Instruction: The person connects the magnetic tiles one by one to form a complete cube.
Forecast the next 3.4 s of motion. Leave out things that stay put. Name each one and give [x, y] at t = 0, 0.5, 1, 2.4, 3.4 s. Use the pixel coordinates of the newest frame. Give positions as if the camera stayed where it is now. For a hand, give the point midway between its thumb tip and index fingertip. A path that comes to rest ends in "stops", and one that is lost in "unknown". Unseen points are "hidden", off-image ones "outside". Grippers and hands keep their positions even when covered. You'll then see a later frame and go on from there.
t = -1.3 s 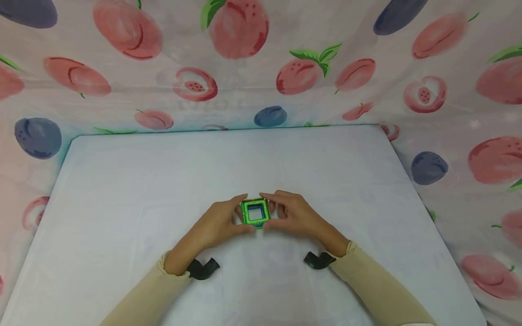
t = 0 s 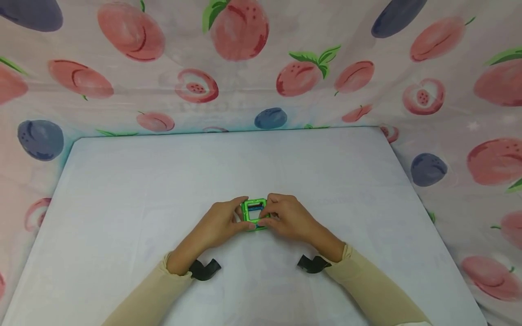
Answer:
right hand: [260, 222] [263, 213] [266, 213] [264, 208] [263, 204]

